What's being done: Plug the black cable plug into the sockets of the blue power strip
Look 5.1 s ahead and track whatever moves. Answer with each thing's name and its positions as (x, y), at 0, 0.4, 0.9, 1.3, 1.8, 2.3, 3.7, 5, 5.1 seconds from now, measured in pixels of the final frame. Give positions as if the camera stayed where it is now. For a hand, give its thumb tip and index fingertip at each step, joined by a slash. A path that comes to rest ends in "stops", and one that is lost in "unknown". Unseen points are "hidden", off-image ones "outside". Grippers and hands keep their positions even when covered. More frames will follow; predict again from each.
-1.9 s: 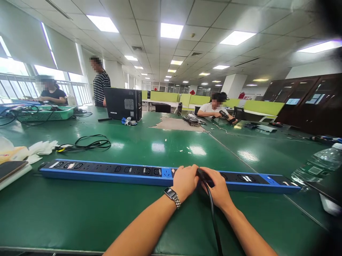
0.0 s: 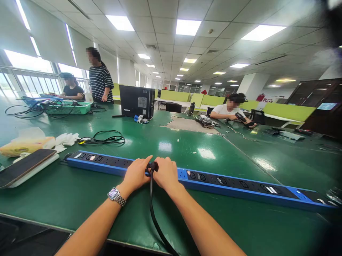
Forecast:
black cable plug: (153, 166) (153, 167) (181, 169) (184, 173) (216, 170) (218, 178) (154, 167) (189, 168) (187, 171)
left hand: (149, 173)/(153, 157) (154, 170)/(156, 162) (184, 172)/(184, 166) (183, 178)/(181, 162) (181, 186)/(177, 167) (181, 186)/(176, 166) (153, 169)/(158, 163) (152, 179)/(152, 162) (152, 179)/(152, 162)
right hand: (152, 168)/(154, 166) (184, 168)/(186, 164) (200, 168)/(199, 170) (189, 178)/(187, 166) (211, 170)/(211, 164) (213, 179)/(211, 173) (208, 186)/(216, 173) (185, 170)/(184, 165) (183, 171)/(183, 168)

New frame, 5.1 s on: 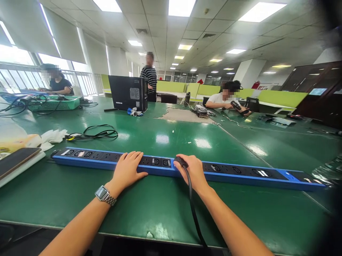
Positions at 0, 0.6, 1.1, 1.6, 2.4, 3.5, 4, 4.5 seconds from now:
black cable plug: (181, 161) (179, 165) (152, 151) (145, 160) (172, 147) (211, 166) (178, 164) (178, 162)
left hand: (146, 171)/(145, 155) (178, 167)/(181, 157) (156, 153)/(156, 145) (148, 161)/(151, 155) (145, 171)/(144, 153) (208, 165)/(212, 161) (175, 165)/(185, 158) (174, 176)/(170, 155)
right hand: (176, 161)/(177, 158) (184, 174)/(189, 160) (183, 175)/(188, 160) (183, 175)/(189, 160) (168, 149)/(169, 141) (205, 175)/(215, 163) (204, 176)/(215, 163) (175, 166)/(176, 157)

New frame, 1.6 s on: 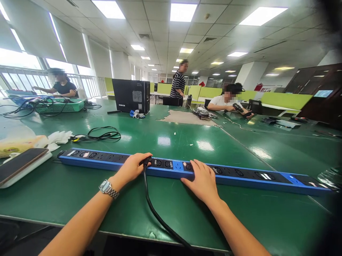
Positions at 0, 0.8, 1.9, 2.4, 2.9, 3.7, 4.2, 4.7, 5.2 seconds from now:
black cable plug: (146, 161) (174, 149) (212, 168) (179, 166) (179, 164) (210, 168) (214, 171) (204, 139) (147, 161)
left hand: (149, 163)/(153, 157) (147, 173)/(146, 155) (209, 167)/(213, 163) (177, 167)/(186, 160) (176, 178)/(172, 157) (186, 175)/(181, 156) (212, 171)/(215, 167) (199, 142)/(205, 131) (147, 162)/(152, 155)
right hand: (184, 177)/(190, 162) (169, 150)/(171, 143) (207, 178)/(216, 165) (205, 178)/(216, 165) (176, 168)/(177, 159) (207, 169)/(207, 163) (206, 179)/(213, 165) (204, 179)/(214, 165) (203, 178)/(213, 165)

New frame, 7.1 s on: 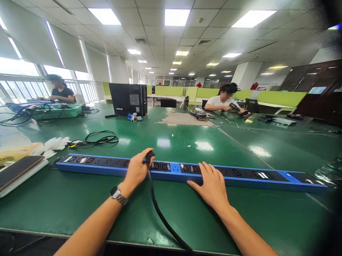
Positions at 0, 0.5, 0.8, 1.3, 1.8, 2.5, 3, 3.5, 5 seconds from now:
black cable plug: (150, 156) (147, 164) (146, 165) (148, 163) (214, 166) (211, 170) (211, 164) (176, 166) (210, 170)
left hand: (154, 159)/(154, 152) (148, 166)/(152, 158) (150, 175)/(147, 154) (144, 171)/(143, 157) (151, 175)/(144, 157) (209, 179)/(209, 164) (212, 165)/(217, 159) (176, 168)/(178, 163) (181, 178)/(177, 160)
right hand: (190, 179)/(199, 165) (186, 178)/(195, 165) (165, 175)/(170, 163) (146, 163)/(146, 157) (209, 167)/(208, 161) (206, 179)/(212, 166) (207, 178)/(212, 166) (203, 179)/(210, 166) (205, 171)/(205, 164)

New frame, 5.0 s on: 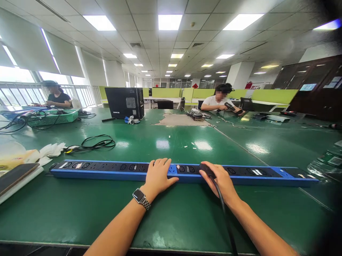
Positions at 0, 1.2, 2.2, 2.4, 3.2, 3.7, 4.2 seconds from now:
black cable plug: (206, 169) (139, 166) (141, 168) (142, 166) (144, 163) (206, 161) (206, 164)
left hand: (178, 178)/(173, 161) (142, 167)/(145, 160) (135, 174)/(140, 162) (137, 174)/(140, 162) (139, 174)/(140, 163) (157, 178)/(152, 163) (154, 180)/(149, 165)
right hand: (201, 171)/(201, 164) (198, 178)/(206, 165) (139, 170)/(141, 160) (142, 169)/(141, 160) (141, 162)/(142, 157) (202, 160)/(202, 157) (201, 163)/(202, 161)

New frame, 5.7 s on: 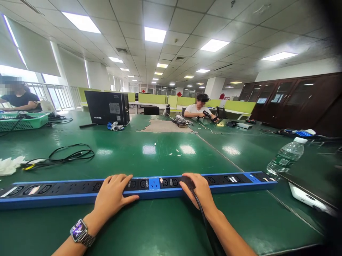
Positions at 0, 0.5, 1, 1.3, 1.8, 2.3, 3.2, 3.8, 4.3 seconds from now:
black cable plug: (188, 181) (190, 184) (149, 177) (155, 183) (154, 184) (155, 182) (188, 181) (154, 169) (118, 184)
left hand: (137, 194)/(132, 177) (187, 186)/(191, 176) (153, 177)/(155, 169) (156, 186)/(160, 176) (154, 187)/(159, 177) (152, 193)/(147, 176) (169, 191)/(168, 174) (150, 173)/(153, 163) (118, 185)/(125, 178)
right hand: (182, 181)/(183, 176) (184, 189)/(188, 175) (181, 192)/(188, 174) (181, 191)/(188, 174) (173, 191)/(179, 173) (151, 183)/(152, 176) (182, 191)/(188, 173) stops

